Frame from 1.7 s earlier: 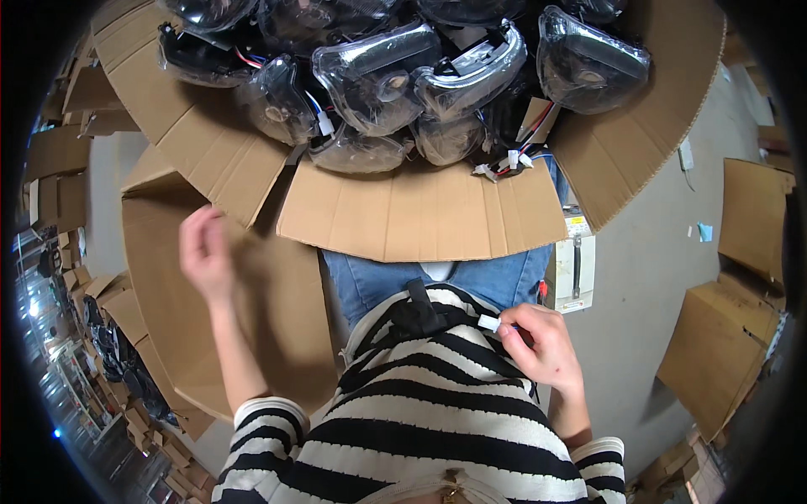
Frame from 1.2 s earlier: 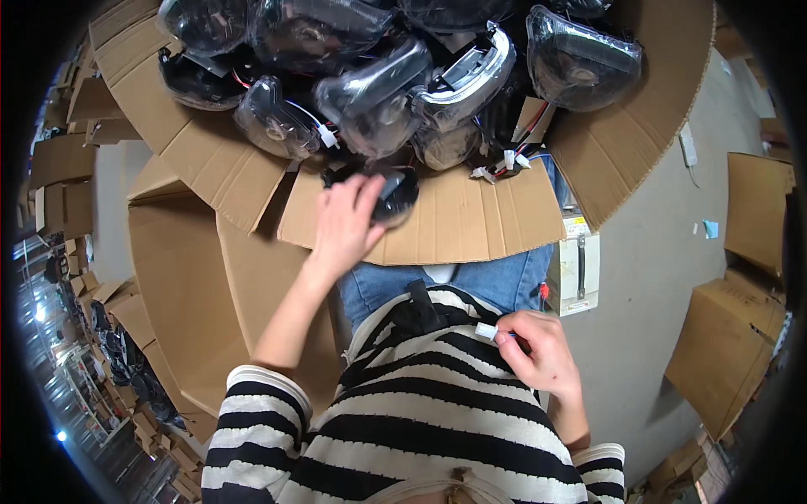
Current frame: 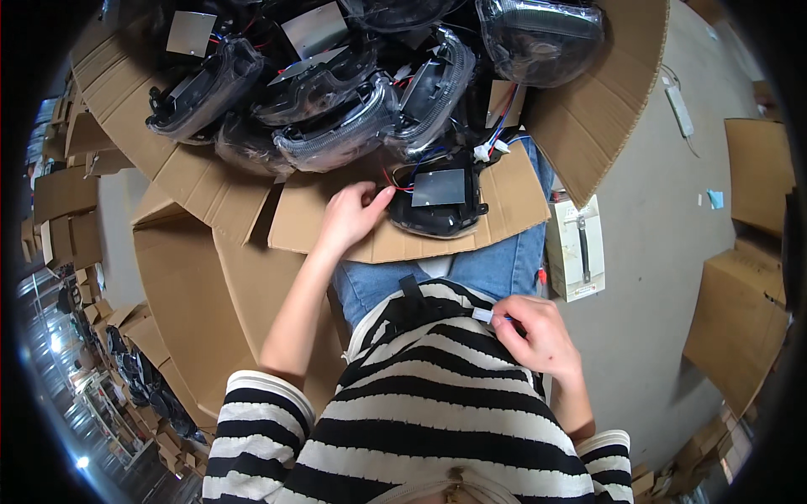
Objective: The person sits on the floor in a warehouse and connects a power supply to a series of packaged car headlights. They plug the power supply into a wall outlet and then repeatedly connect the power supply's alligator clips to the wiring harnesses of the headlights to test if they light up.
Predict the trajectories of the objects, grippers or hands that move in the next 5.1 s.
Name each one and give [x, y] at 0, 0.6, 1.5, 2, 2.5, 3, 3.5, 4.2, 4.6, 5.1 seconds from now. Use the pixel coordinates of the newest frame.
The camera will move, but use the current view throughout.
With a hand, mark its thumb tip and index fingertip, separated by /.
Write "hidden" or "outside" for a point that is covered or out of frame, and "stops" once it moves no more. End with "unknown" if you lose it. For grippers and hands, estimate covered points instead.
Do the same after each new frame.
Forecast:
white power supply test connector: [482, 315] [480, 314] [460, 337] [401, 346] [408, 313] [448, 335] [445, 327] [508, 298] [482, 308] [475, 313]
plastic-wrapped headlight with wires: [438, 199] [413, 263] [341, 256] [342, 230] [343, 212] [345, 217] [346, 215] [232, 300] hidden hidden
left hand: [391, 193]/[378, 189] [364, 235]/[367, 222] [352, 320]/[365, 309] [393, 296]/[394, 263] [394, 279]/[381, 242] [379, 314]/[388, 308] [378, 318]/[385, 308] [103, 350]/[103, 339] [234, 269]/[237, 269] [317, 144]/[289, 110]
right hand: [502, 321]/[502, 321] [500, 318]/[502, 317] [477, 340]/[480, 336] [421, 348]/[423, 344] [424, 322]/[428, 322] [458, 336]/[458, 333] [461, 330]/[462, 331] [521, 303]/[522, 308] [497, 310]/[497, 314] [488, 315]/[491, 317]

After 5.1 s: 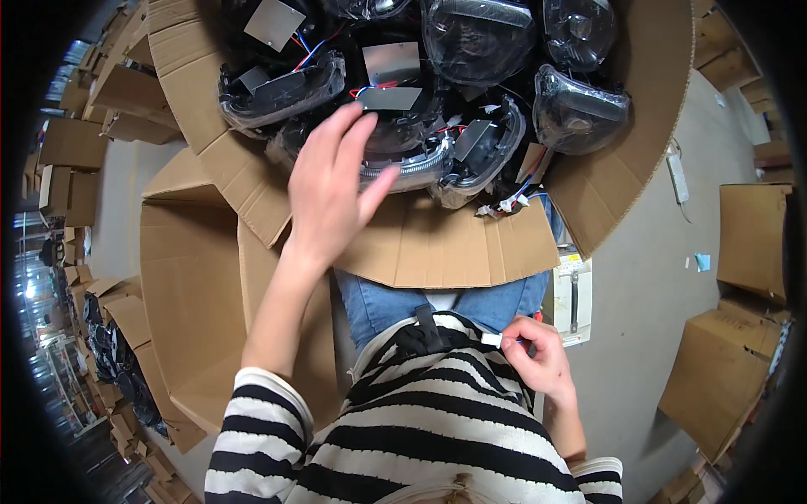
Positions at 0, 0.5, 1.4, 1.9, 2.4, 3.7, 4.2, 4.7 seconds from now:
white power supply test connector: [492, 340] [509, 336] [504, 336] [503, 340] [498, 344] [471, 348] [449, 349] [431, 325]
plastic-wrapped headlight with wires: [391, 116] [414, 144] [393, 251] [374, 242] [343, 239] [290, 227] [294, 222] [287, 227]
left hand: [386, 166]/[372, 129] [330, 215]/[340, 168] [342, 298]/[326, 284] [412, 311]/[421, 287] [418, 297]/[430, 262] [357, 276]/[363, 257] [354, 278]/[357, 271] [379, 280]/[394, 271]
right hand: [504, 342]/[505, 345] [522, 340]/[521, 342] [518, 339]/[518, 340] [517, 346]/[518, 346] [513, 348]/[514, 348] [487, 351]/[491, 350] [466, 350]/[470, 349] [446, 327]/[447, 328]

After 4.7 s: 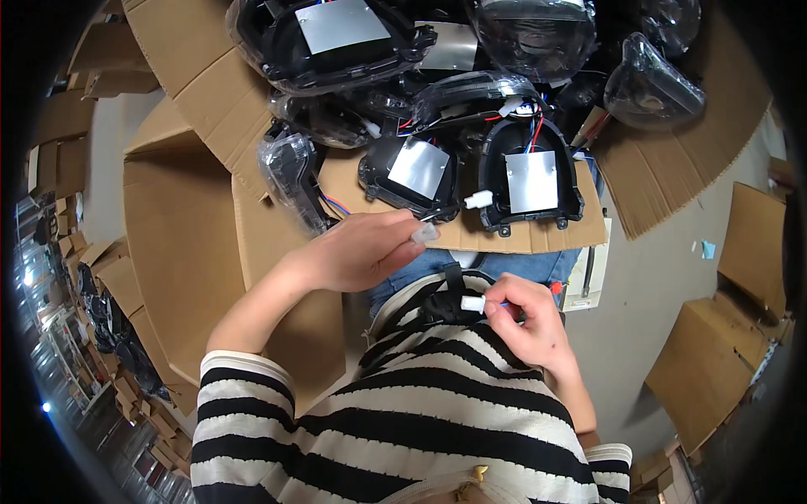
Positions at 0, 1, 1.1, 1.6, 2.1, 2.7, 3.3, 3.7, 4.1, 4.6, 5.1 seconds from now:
white power supply test connector: [473, 304] [450, 279] [458, 273] [458, 271] [463, 258] [511, 304] [505, 301] [502, 293] [510, 282] [528, 301] [528, 304]
plastic-wrapped headlight with wires: [293, 176] [302, 169] [308, 165] [315, 162] [313, 164] [297, 178] [297, 179] [296, 178] [300, 180] [171, 310] hidden
left hand: [413, 246]/[431, 235] [396, 289]/[401, 298] [402, 288]/[398, 298] [420, 278]/[404, 288] [421, 261]/[418, 275] [418, 263]/[432, 250] [410, 278]/[417, 268] [404, 271]/[409, 265] [407, 279]/[412, 272] [59, 311]/[57, 310] [203, 223]/[203, 217]
right hand: [491, 308]/[491, 308] [467, 281]/[465, 278] [474, 277]/[473, 274] [475, 275]/[475, 270] [471, 263]/[470, 261] [523, 307]/[523, 305] [512, 302]/[505, 303] [510, 293]/[508, 301] [524, 283]/[520, 291] [537, 302]/[532, 307] [536, 305]/[533, 309]

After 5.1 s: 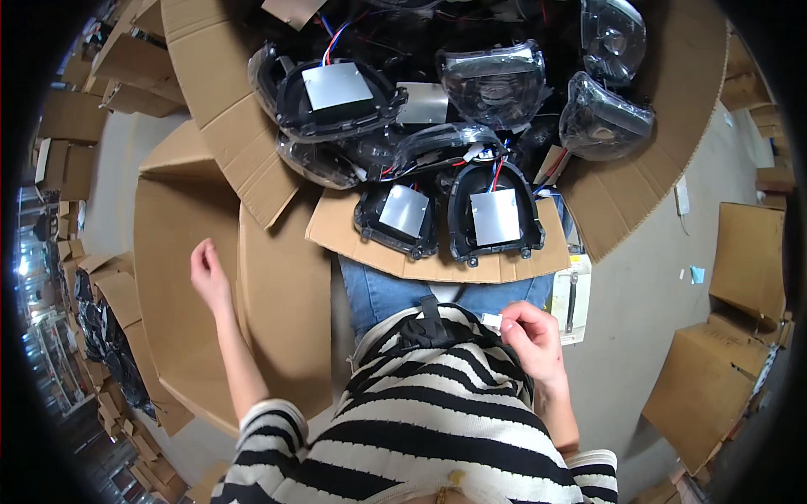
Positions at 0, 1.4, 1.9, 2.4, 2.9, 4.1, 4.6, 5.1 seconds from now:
white power supply test connector: [493, 321] [520, 321] [471, 353] [443, 364] [439, 356] [435, 347] [509, 364] [482, 378]
plastic-wrapped headlight with wires: [493, 213] [481, 247] [404, 290] [412, 288] [405, 284] [410, 281] stops
plastic-wrapped headlight with wires: [446, 147] [446, 147] [425, 199] [436, 195] stops
left hand: [209, 245]/[209, 241] [489, 216]/[498, 211] [345, 293]/[351, 278] [363, 378]/[392, 358] [393, 362]/[415, 340] [426, 362]/[433, 381] [385, 353]/[400, 341] [385, 357]/[403, 347]
right hand: [501, 323]/[498, 326] [528, 325]/[526, 326] [486, 354]/[486, 352] [457, 364]/[456, 360] [452, 355]/[452, 348] [447, 348]/[445, 341] [518, 362]/[519, 358] [489, 377]/[493, 373]

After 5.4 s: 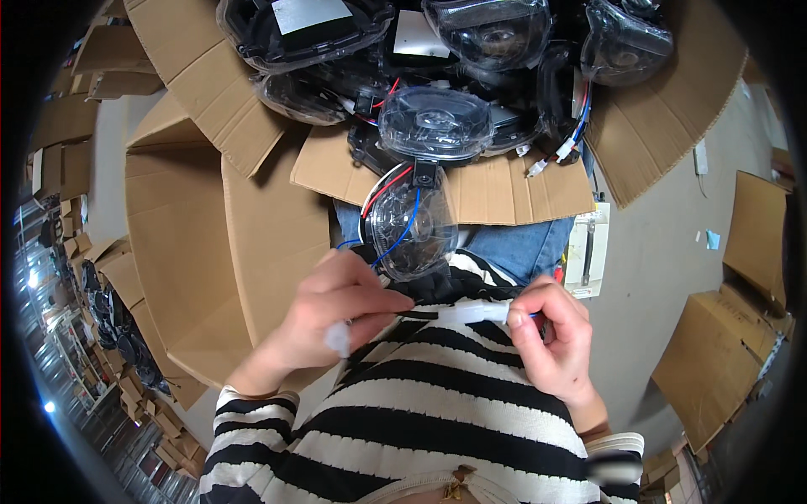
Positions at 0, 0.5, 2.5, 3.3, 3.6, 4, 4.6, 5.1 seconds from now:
white power supply test connector: [497, 311] [569, 298] [535, 281] [510, 282] [457, 291] [414, 192] [407, 223] [574, 162]
plastic-wrapped headlight with wires: [411, 223] [416, 220] hidden [220, 284] [316, 221] [352, 245] [367, 225] [338, 215]
plastic-wrapped headlight with wires: [435, 123] [439, 121] hidden [416, 143] [418, 130] [418, 130] [406, 124] [437, 136]
left hand: [383, 311]/[400, 301] [336, 312]/[322, 296] unknown
right hand: [509, 317]/[518, 317] [576, 299]/[575, 300] [544, 283]/[547, 286] [526, 283]/[527, 285] [479, 289]/[481, 287] [430, 188]/[430, 196] [427, 219]/[427, 223] [579, 165]/[554, 165]

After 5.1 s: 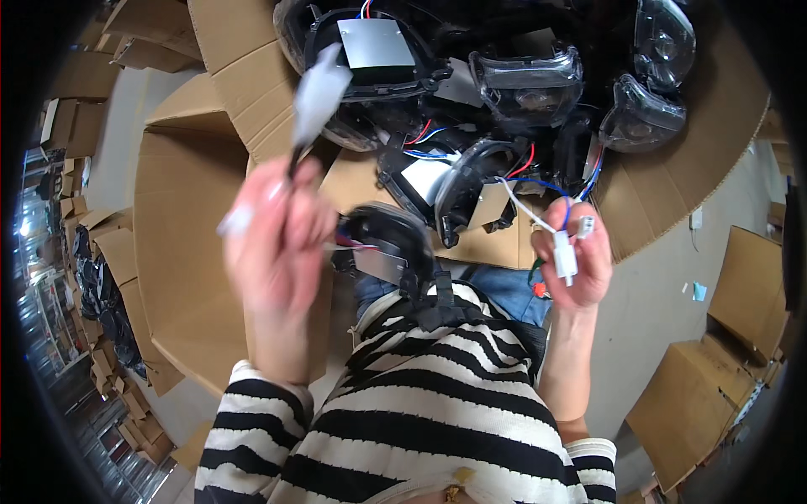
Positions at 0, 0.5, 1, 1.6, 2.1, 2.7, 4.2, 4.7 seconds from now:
white power supply test connector: [585, 227] [538, 250] [521, 252] [501, 301] [495, 319] [518, 307] [523, 323] [437, 323]
plastic-wrapped headlight with wires: [385, 249] [200, 215] hidden hidden hidden hidden hidden hidden
plastic-wrapped headlight with wires: [479, 192] [487, 196] [492, 189] [494, 211] [501, 188] [493, 182] [457, 222] [382, 253]
left hand: [269, 186]/[301, 162] [143, 211]/[141, 203] [367, 244]/[364, 217] [398, 310]/[420, 291] [464, 299]/[494, 281] [494, 285]/[514, 279] [368, 209]/[387, 190] [340, 294]/[350, 288]
right hand: [589, 230]/[567, 227] [546, 256]/[527, 245] [531, 258]/[512, 248] [509, 304]/[502, 301] [501, 323]/[502, 320] [518, 310]/[521, 315] [530, 331]/[532, 332] [454, 329]/[457, 323]

